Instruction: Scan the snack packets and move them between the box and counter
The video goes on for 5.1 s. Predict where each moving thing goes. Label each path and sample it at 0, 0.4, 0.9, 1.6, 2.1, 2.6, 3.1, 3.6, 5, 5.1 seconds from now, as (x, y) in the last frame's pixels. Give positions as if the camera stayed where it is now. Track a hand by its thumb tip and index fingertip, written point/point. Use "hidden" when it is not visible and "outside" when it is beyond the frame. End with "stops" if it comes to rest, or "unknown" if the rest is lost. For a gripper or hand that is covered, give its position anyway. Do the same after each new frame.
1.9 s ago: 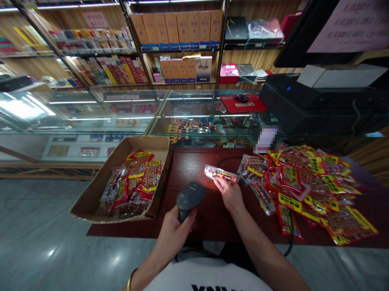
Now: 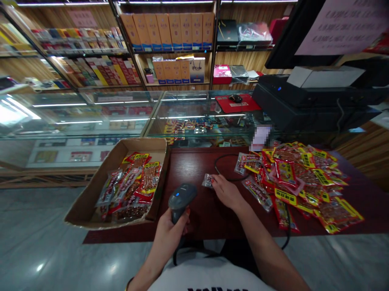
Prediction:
long clear snack packet: (211, 181) (212, 183) (212, 180) (131, 200) stops
long clear snack packet: (243, 164) (243, 164) (243, 164) (243, 164) (243, 165) (213, 174) (211, 181) stops
left hand: (190, 210)/(187, 212) (191, 217)/(189, 220) (188, 219)/(188, 221) (191, 213)/(187, 219) (190, 213)/(187, 219) (189, 213)/(186, 218) (191, 217)/(189, 220) (191, 215)/(189, 218) (189, 216)/(188, 217) (188, 216)/(187, 217)
right hand: (211, 184)/(209, 177) (214, 182)/(207, 176) (217, 180)/(208, 175) (206, 158)/(205, 151) (244, 162)/(238, 164) (217, 174)/(212, 170) (216, 183)/(212, 180) stops

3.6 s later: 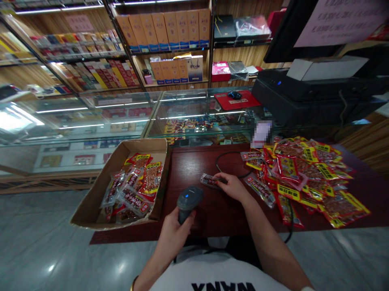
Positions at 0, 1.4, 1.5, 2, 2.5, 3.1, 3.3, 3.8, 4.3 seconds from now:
gray handheld barcode scanner: (189, 200) (190, 202) (189, 202) (190, 201) (190, 201) (188, 199) (193, 197) (195, 195) (196, 192)
left hand: (194, 214)/(191, 217) (191, 215)/(190, 216) (191, 215)/(190, 216) (192, 214)/(190, 218) (192, 215)/(191, 219) (189, 213)/(187, 217) (195, 208)/(193, 212) (198, 205)/(196, 209) (199, 202)/(196, 207)

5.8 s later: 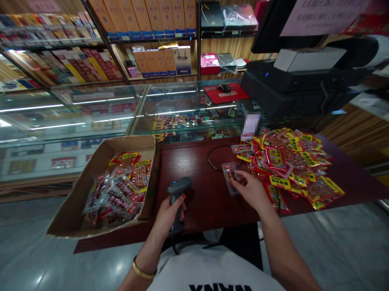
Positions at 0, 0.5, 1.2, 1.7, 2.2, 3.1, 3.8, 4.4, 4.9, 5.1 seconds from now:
gray handheld barcode scanner: (179, 190) (173, 195) (172, 197) (172, 199) (169, 204) (169, 205) (170, 206) (171, 199) stops
long clear snack packet: (232, 178) (199, 166) (198, 170) (199, 171) (197, 173) (197, 174) (119, 188) (115, 219) stops
long clear snack packet: (241, 148) (241, 148) (241, 148) (241, 148) (241, 148) (241, 148) (241, 148) (239, 152) (203, 186) (207, 187)
left hand: (186, 195)/(184, 202) (181, 206)/(178, 212) (180, 208)/(176, 215) (180, 212)/(177, 220) (178, 216)/(174, 225) (178, 217)/(174, 226) (180, 208)/(180, 211) stops
right hand: (233, 180)/(234, 173) (199, 167)/(199, 166) (202, 172)/(201, 169) (202, 174)/(201, 169) (203, 175)/(201, 170) (202, 175)/(200, 171) (140, 187)/(141, 164) (243, 151)/(237, 146) (204, 189)/(204, 179) (216, 184)/(215, 174)

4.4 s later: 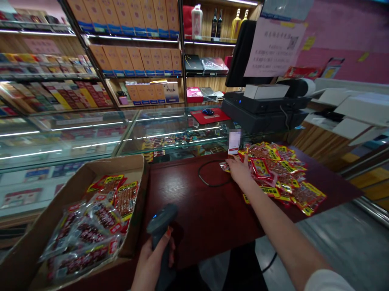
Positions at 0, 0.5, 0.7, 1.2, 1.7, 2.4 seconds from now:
gray handheld barcode scanner: (161, 223) (163, 223) (164, 223) (164, 224) (169, 220) (167, 218)
long clear snack packet: (228, 166) (197, 204) (200, 205) (204, 188) (202, 187) (200, 188)
left hand: (172, 230)/(172, 232) (172, 231)/(172, 234) (172, 231)/(172, 235) (172, 231)/(173, 237) (179, 234)/(175, 244) (180, 231)/(175, 239)
right hand: (232, 165)/(225, 160) (198, 208)/(196, 196) (209, 201)/(208, 190) (199, 192)/(202, 189) stops

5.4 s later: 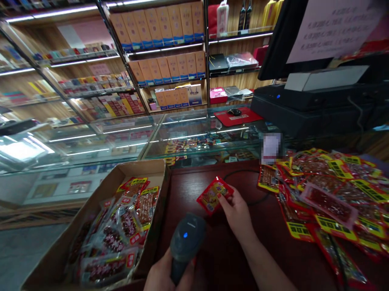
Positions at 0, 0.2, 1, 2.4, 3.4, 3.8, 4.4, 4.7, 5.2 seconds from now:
gray handheld barcode scanner: hidden (193, 247) (190, 250) (181, 240) (187, 250) (188, 250) (188, 253) (187, 256) (187, 257)
small red snack packet: (215, 195) (213, 198) (217, 199) (94, 244) stops
small red snack packet with pink back: (328, 205) (328, 205) (328, 205) (240, 203) (219, 201) (211, 202) stops
right hand: (219, 194)/(222, 187) (216, 197)/(217, 193) (219, 199)/(221, 193) (245, 198)/(243, 195) (217, 209)/(225, 184) (217, 202)/(219, 195) stops

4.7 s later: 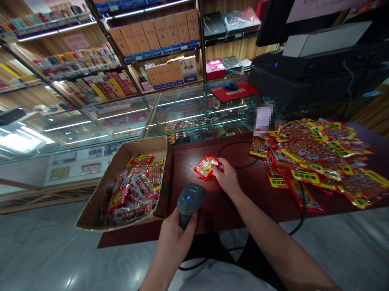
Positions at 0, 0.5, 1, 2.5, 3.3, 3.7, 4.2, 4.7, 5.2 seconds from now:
gray handheld barcode scanner: (190, 200) (190, 201) (190, 201) (197, 192) (197, 195) (196, 194) (196, 192) (187, 203) (190, 201)
left hand: (194, 214)/(193, 216) (193, 215)/(193, 217) (193, 214)/(192, 216) (196, 204)/(196, 204) (198, 206)/(197, 207) (199, 204)/(197, 206) (198, 204)/(196, 208) (189, 218)/(185, 224) (191, 216)/(189, 219)
right hand: (212, 167)/(212, 161) (212, 167)/(212, 161) (213, 167)/(213, 161) (212, 168)/(212, 162) (210, 169)/(208, 160) (209, 170)/(207, 160) (209, 170)/(205, 160) (210, 170)/(206, 160) (212, 169)/(215, 151)

